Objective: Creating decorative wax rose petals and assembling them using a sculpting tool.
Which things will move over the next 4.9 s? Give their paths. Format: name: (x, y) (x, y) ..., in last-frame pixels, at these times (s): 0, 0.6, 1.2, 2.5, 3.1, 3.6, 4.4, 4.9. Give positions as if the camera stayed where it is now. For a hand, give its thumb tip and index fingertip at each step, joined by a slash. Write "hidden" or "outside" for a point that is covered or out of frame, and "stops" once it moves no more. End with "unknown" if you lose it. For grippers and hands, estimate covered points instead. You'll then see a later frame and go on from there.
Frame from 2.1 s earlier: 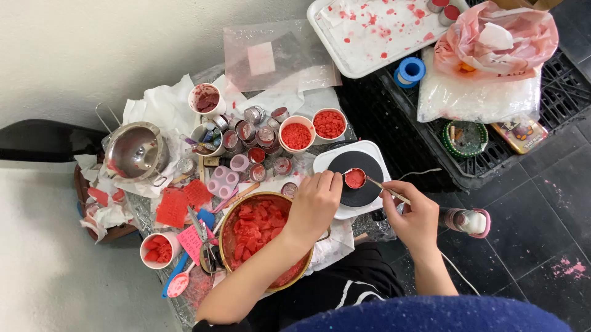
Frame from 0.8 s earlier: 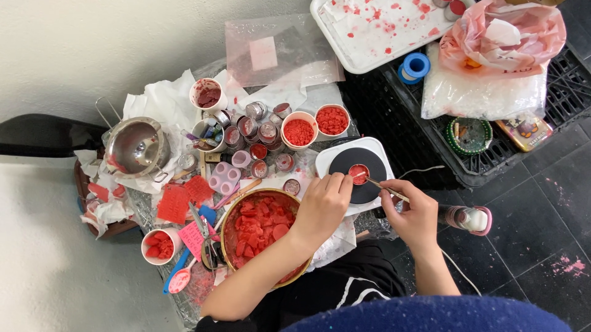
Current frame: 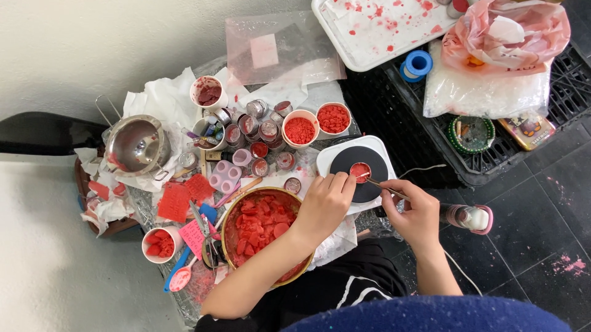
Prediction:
metal tweezers: (389, 189) (388, 192) (388, 189) (387, 187) (377, 173) (381, 172) (373, 178) (371, 177)
thin white sculpting stick: (361, 175) (357, 182) (354, 175) (352, 178) (277, 194) stops
left hand: (344, 192)/(349, 177) (340, 187)/(345, 173) (337, 189)/(340, 180) (332, 194)/(337, 179) (271, 206)/(272, 196) (264, 208)/(265, 199) stops
right hand: (384, 192)/(385, 182) (380, 192)/(379, 185) (379, 191)/(379, 181) (381, 187)/(378, 178) (381, 176)/(376, 169) (389, 180)/(372, 168) (373, 180)/(374, 175) (385, 184)/(369, 172)

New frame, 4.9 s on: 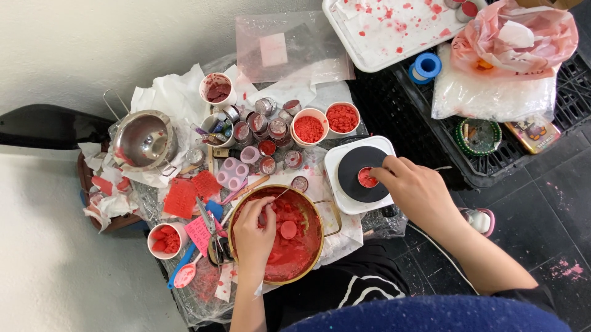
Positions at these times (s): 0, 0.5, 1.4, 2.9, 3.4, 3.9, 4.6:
right hand: (391, 185)/(375, 172) (380, 181)/(381, 173) (377, 175)/(390, 173) (388, 174)/(375, 167) (379, 176)/(377, 167) (374, 173)/(381, 168) (373, 166)/(392, 168)

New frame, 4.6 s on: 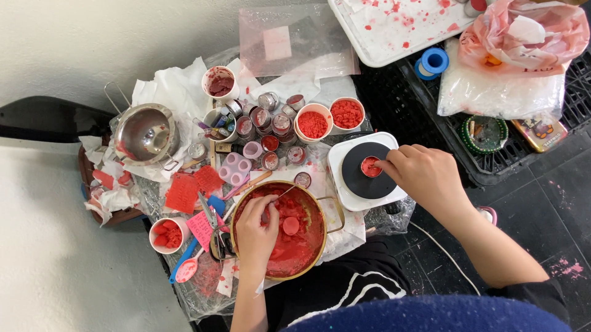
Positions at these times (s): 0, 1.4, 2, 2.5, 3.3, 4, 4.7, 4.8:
right hand: (378, 163)/(398, 166) (394, 175)/(383, 165) (379, 171)/(383, 164) (393, 173)/(378, 164) (372, 175)/(374, 159) (377, 166)/(381, 159) (383, 172)/(376, 162) (382, 171)/(378, 162)

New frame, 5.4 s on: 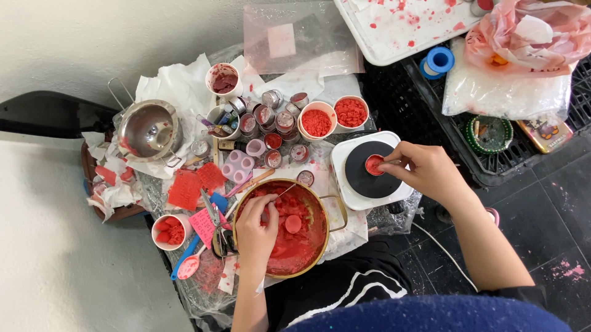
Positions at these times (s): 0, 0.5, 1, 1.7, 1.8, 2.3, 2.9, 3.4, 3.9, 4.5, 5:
metal tweezers: (392, 162) (393, 164) (392, 164) (399, 157) (401, 158) (402, 164) (404, 165) (397, 167) (395, 167) (359, 184) (316, 205)
thin white sculpting stick: (286, 191) (286, 192) (286, 191) (287, 191) (287, 191) (292, 193) (289, 193) (287, 193) (285, 194) (286, 208) (286, 221)
left hand: (273, 204)/(272, 195) (272, 205)/(273, 195) (272, 204)/(273, 195) (272, 205)/(273, 196) (274, 205)/(275, 196) (280, 205)/(281, 196) (276, 206)/(277, 198) (273, 207)/(273, 199) (271, 207)/(272, 198) (283, 211)/(279, 204) (293, 222)/(288, 215)
right hand: (383, 167)/(392, 161) (389, 172)/(382, 162) (382, 169)/(390, 163) (395, 164)/(398, 154) (397, 165)/(397, 154) (400, 164)/(400, 159) (392, 169)/(398, 161) (381, 172)/(391, 156) (380, 170)/(389, 156) (352, 188)/(355, 182) (311, 209)/(314, 204)

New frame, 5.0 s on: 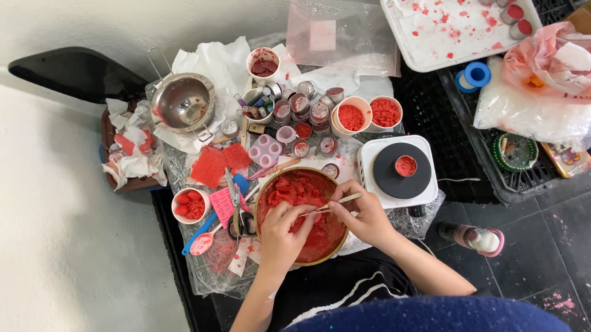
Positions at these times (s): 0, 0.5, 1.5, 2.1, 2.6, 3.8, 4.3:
small round metal wax cup: (405, 166) (405, 166) (406, 169) (406, 168) (408, 167) (307, 215) (309, 206)
metal tweezers: (338, 202) (342, 205) (431, 182) (421, 182) (419, 187) (326, 216) (326, 210)
thin white sculpting stick: (307, 213) (308, 215) (304, 205) (301, 210) (299, 207) (271, 192) (274, 192)
left hand: (314, 215)/(311, 208) (314, 217)/(307, 206) (306, 209)/(300, 201) (299, 206)/(293, 205) (297, 205)/(290, 199) (257, 195)/(252, 201) (267, 197)/(259, 205)
right hand: (332, 205)/(336, 200) (338, 210)/(341, 205) (419, 179)/(427, 173) (408, 180)/(418, 176) (413, 183)/(419, 182) (332, 208)/(326, 212) (332, 202)/(328, 207)

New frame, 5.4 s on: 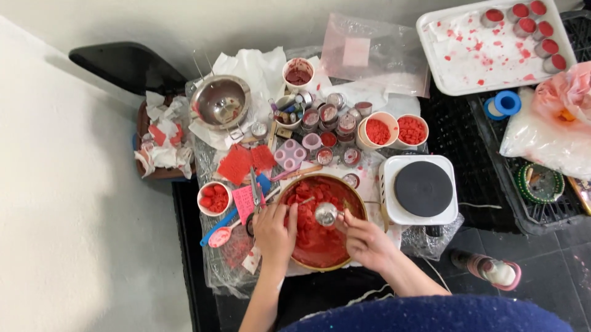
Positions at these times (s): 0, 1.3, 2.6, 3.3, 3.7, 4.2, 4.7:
metal tweezers: (343, 218) (335, 218) (343, 223) (345, 224) (346, 228) (333, 228) hidden
thin white sculpting stick: (305, 201) hidden (318, 208) (310, 207) (305, 207) (312, 221) (320, 215)
left hand: (295, 209)/(288, 215) (316, 216)/(307, 222) (309, 212)/(302, 218) (308, 220)/(298, 229) (296, 209)/(287, 217) (303, 223)/(293, 224) (304, 218)/(307, 213)
right hand: (352, 211)/(343, 219) (350, 238)/(346, 230) (345, 225)/(346, 223) (341, 228)/(345, 226) (343, 231)/(346, 229) (342, 236)/(339, 233) (344, 239)/(342, 235)

